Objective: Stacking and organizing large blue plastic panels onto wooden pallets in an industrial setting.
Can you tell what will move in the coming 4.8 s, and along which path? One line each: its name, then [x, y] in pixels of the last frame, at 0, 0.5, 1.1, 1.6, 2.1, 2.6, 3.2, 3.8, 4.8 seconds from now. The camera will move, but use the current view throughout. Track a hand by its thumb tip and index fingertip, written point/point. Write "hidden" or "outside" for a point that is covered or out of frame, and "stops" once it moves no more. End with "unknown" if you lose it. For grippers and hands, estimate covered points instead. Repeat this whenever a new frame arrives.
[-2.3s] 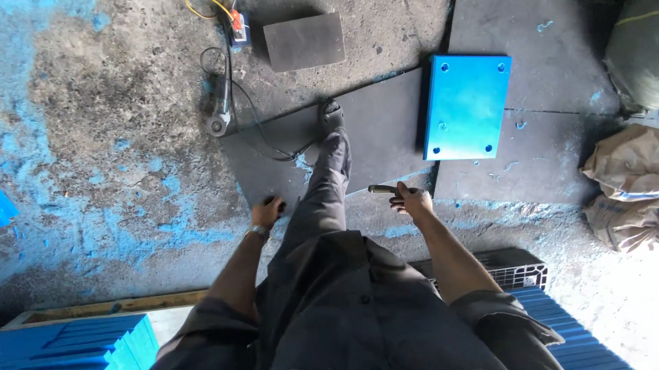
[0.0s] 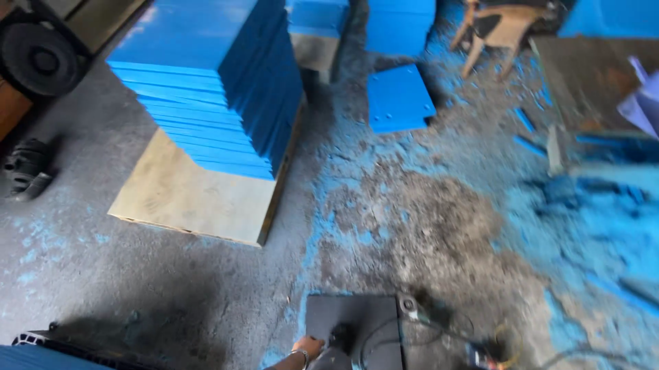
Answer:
left hand: [328, 339]/[323, 337] [318, 255]/[314, 260] [297, 170]/[300, 178] [303, 109]/[305, 118] [311, 49]/[312, 56] [308, 38]/[310, 46] [302, 10]/[304, 18] outside/[313, 1] [288, 16]/[280, 18]

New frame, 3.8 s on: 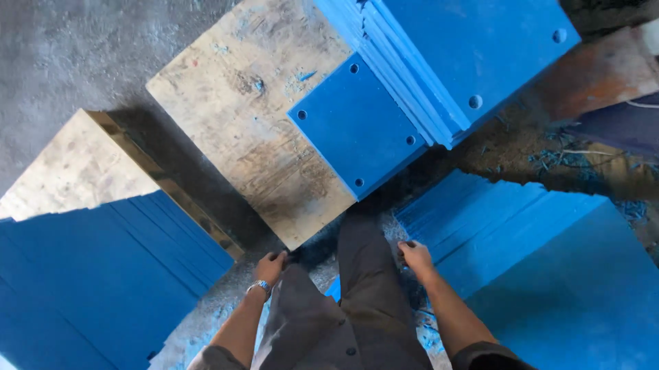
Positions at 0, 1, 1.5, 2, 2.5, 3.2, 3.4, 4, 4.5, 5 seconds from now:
bunch of blue four-hole panels: [356, 125] [348, 120] [348, 126] [347, 151] [351, 149] [344, 150] [337, 154] [303, 233] [265, 317] outside
left hand: [284, 252]/[283, 256] [302, 108]/[288, 102] [301, 110]/[290, 113] [291, 162]/[285, 165] [299, 153]/[290, 157] [296, 133]/[292, 138] [288, 144]/[285, 162] [194, 241]/[210, 244] outside outside
right hand: [399, 242]/[397, 246] [375, 183]/[367, 194] [375, 183]/[370, 191] [386, 195]/[385, 203] [389, 192]/[387, 199] [392, 192]/[393, 202] [396, 184]/[400, 201] [328, 209]/[345, 210] [223, 273]/[234, 253] [193, 365]/[197, 337]

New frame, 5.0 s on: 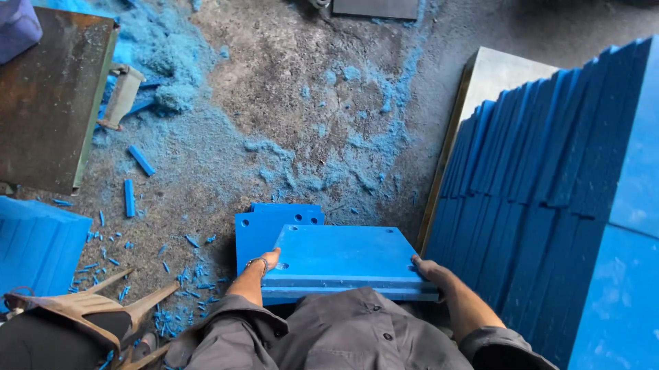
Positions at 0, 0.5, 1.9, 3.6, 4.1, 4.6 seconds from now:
bunch of blue four-hole panels: [345, 262] [352, 169] [376, 20] outside hidden hidden
left hand: [279, 249]/[272, 257] [293, 168]/[294, 177] [334, 27]/[326, 48] outside/[335, 4] unknown
right hand: [411, 255]/[418, 266] [400, 108]/[403, 123] [416, 37]/[419, 57] [418, 68]/[409, 74] unknown

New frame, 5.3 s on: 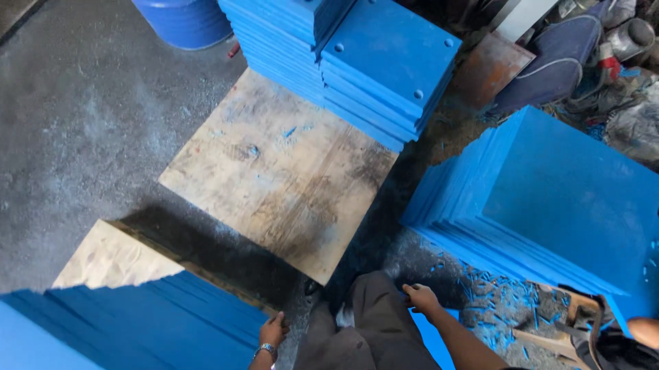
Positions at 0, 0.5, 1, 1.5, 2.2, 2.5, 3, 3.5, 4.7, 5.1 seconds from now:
bunch of blue four-hole panels: [392, 53] [392, 53] [387, 65] [386, 63] [387, 77] [384, 91] [383, 93] [363, 183] outside outside
left hand: [283, 312]/[288, 318] [321, 220]/[323, 229] [399, 162]/[397, 170] [383, 101]/[376, 117] [370, 103]/[353, 121] [354, 110]/[346, 129] [350, 114]/[345, 139] [331, 224]/[346, 239] outside outside
right hand: [402, 286]/[404, 294] [411, 148]/[417, 152] [436, 48]/[455, 41] [434, 43]/[450, 48] [440, 80]/[453, 95] [443, 103]/[449, 123] [440, 96]/[441, 110] unknown

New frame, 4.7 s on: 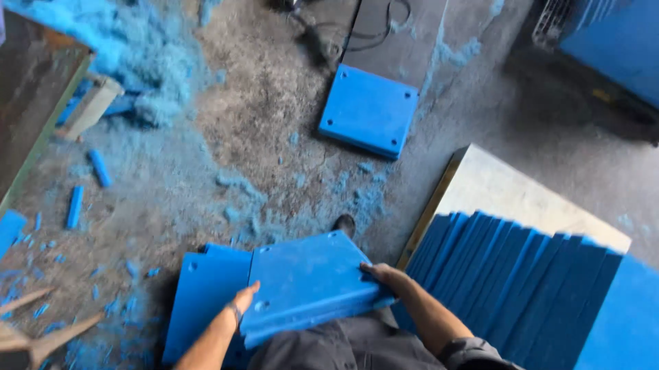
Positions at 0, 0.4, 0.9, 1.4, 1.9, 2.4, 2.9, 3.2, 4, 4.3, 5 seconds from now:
bunch of blue four-hole panels: [312, 283] [343, 198] [361, 116] [356, 95] [355, 88] stops
left hand: [262, 270]/[267, 271] [296, 200]/[296, 213] [320, 133]/[323, 151] [346, 124]/[355, 137] [363, 141]/[364, 148] [299, 92]/[295, 98] [353, 99]/[347, 99] [406, 215]/[400, 214] [368, 353]/[364, 343] outside outside
right hand: [363, 249]/[373, 263] [388, 168]/[403, 187] [394, 80]/[410, 97] [387, 60]/[402, 68] [397, 103]/[402, 107] [411, 161]/[406, 170] [348, 236]/[339, 236] [295, 307]/[288, 300] outside outside outside

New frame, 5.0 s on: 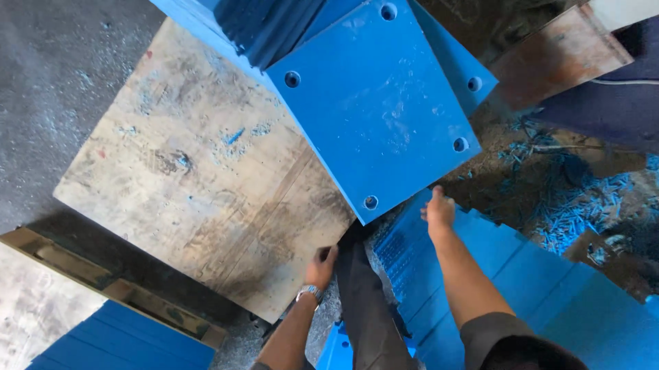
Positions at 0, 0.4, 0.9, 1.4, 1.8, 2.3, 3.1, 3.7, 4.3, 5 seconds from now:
bunch of blue four-hole panels: [376, 108] [379, 98] [393, 84] [381, 107] [385, 106] [376, 98] [347, 193] outside outside outside
left hand: [334, 249]/[330, 250] [372, 178]/[349, 188] [399, 157]/[379, 172] [368, 192]/[357, 199] [373, 188]/[359, 194] [370, 178]/[354, 182] [304, 253]/[306, 261] outside outside outside
right hand: [436, 189]/[437, 199] [467, 139]/[473, 145] [485, 72]/[511, 61] [492, 121]/[498, 129] [492, 120]/[487, 129] [492, 99]/[503, 110] [424, 179]/[427, 182] [296, 340]/[313, 327] outside outside

